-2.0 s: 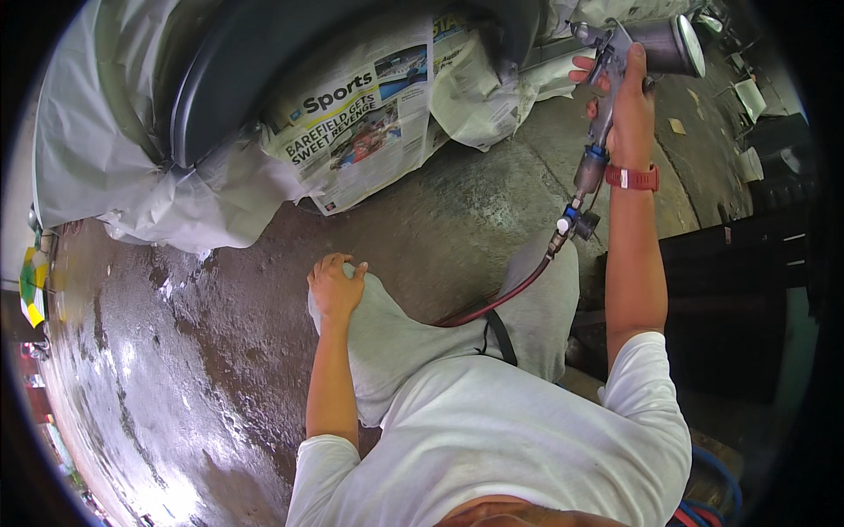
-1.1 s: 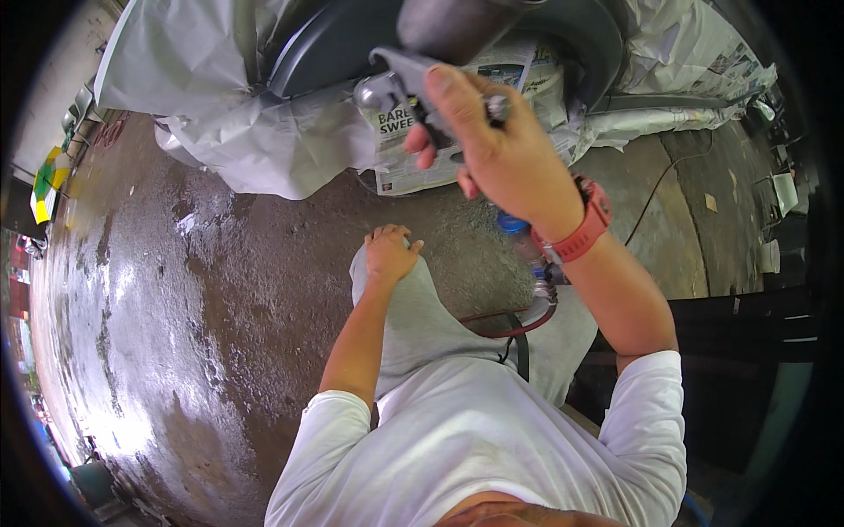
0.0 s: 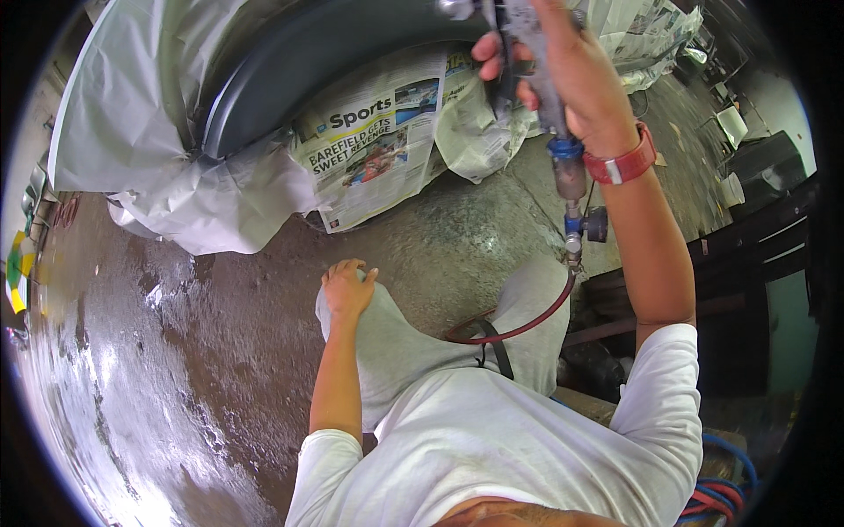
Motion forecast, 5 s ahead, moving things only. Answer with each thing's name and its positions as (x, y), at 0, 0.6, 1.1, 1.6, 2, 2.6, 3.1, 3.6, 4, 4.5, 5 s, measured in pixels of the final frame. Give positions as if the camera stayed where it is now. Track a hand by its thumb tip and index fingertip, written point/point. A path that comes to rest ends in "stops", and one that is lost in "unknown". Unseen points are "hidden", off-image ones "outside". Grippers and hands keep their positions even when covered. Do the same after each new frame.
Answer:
silver paint spray gun: (521, 24) (581, 20) (494, 22) (184, 120) (314, 168) (298, 195) (477, 124) (519, 122) (516, 123) (487, 116) (553, 129)
red air hose: (541, 319) (562, 317) (543, 324) (495, 327) (432, 343) (410, 334) (423, 285) (393, 280) (399, 276) (477, 282) (440, 287)
left hand: (373, 273)/(361, 266) (369, 275)/(357, 267) (372, 274)/(360, 265) (372, 273)/(360, 266) (365, 279)/(353, 271) (350, 288)/(335, 275) (355, 284)/(344, 278) (348, 306)/(337, 300) (347, 310)/(335, 304) (355, 292)/(343, 287) (355, 293)/(344, 286)
right hand: outside/(486, 9) outside outside (166, 170)/(214, 175) (287, 214)/(288, 169) (279, 231)/(283, 202) (475, 138)/(456, 133) (517, 117)/(500, 117) (515, 120)/(494, 121) (517, 112)/(471, 108) (568, 122)/(541, 122)

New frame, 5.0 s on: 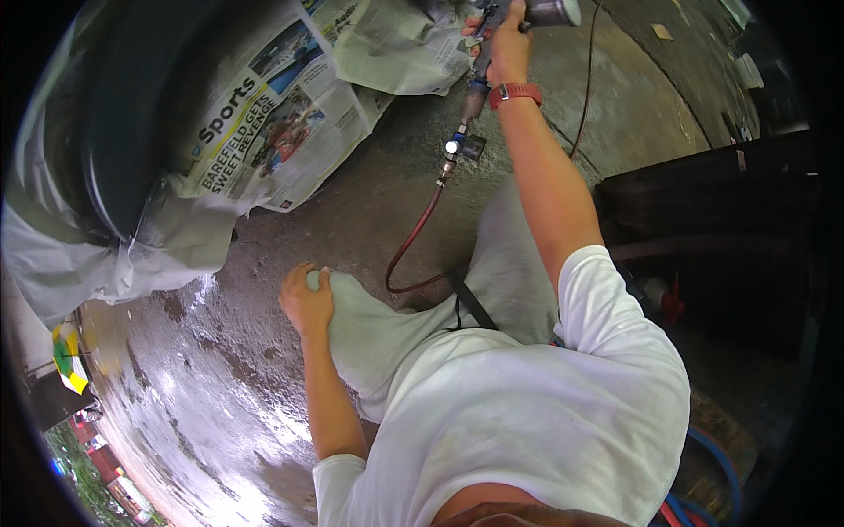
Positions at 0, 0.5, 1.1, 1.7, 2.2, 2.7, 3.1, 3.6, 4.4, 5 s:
silver paint spray gun: (501, 16) (511, 16) outside outside outside outside outside (518, 21) (499, 34) (496, 26)
red air hose: (402, 250) (433, 229) (533, 211) (547, 213) (560, 200) (588, 166) (517, 189) (491, 171) (485, 186) (473, 169)
left hand: (324, 272)/(312, 267) (412, 269)/(393, 254) (457, 272)/(442, 261) (465, 280)/(453, 271) (480, 260)/(469, 252) (496, 247)/(483, 235) (444, 249)/(437, 238) (422, 205)/(407, 199) (433, 232)/(428, 224) (440, 228)/(436, 213)
right hand: (518, 2)/(482, 11) (520, 7)/(489, 17) outside outside outside unknown

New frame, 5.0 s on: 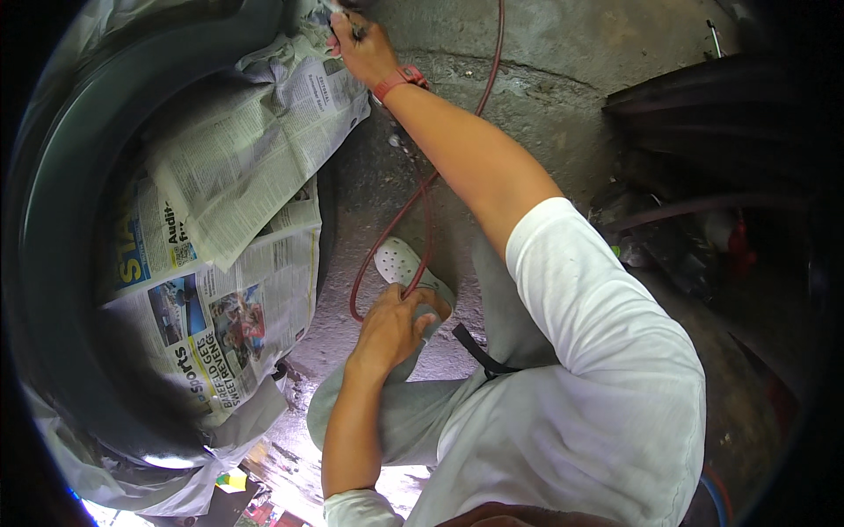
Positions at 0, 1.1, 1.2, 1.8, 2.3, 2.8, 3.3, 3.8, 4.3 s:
silver paint spray gun: (338, 18) (194, 242) (191, 273) (173, 458) (206, 486) (204, 509) (213, 505) (165, 523) outside
red air hose: (427, 244) (387, 289) (388, 279) (475, 448) outside outside outside outside outside
left hand: (431, 317)/(421, 297) (435, 313)/(419, 301) (438, 307)/(423, 295) (488, 390)/(474, 370) (467, 519)/(463, 502) outside/(438, 524) outside/(411, 521) outside/(422, 521) outside
right hand: (332, 19)/(335, 7) (229, 288)/(191, 254) (236, 310)/(195, 279) (194, 496)/(201, 466) (220, 508)/(241, 491) (213, 522)/(226, 505) (221, 518)/(219, 493) outside/(178, 507) outside/(161, 525)

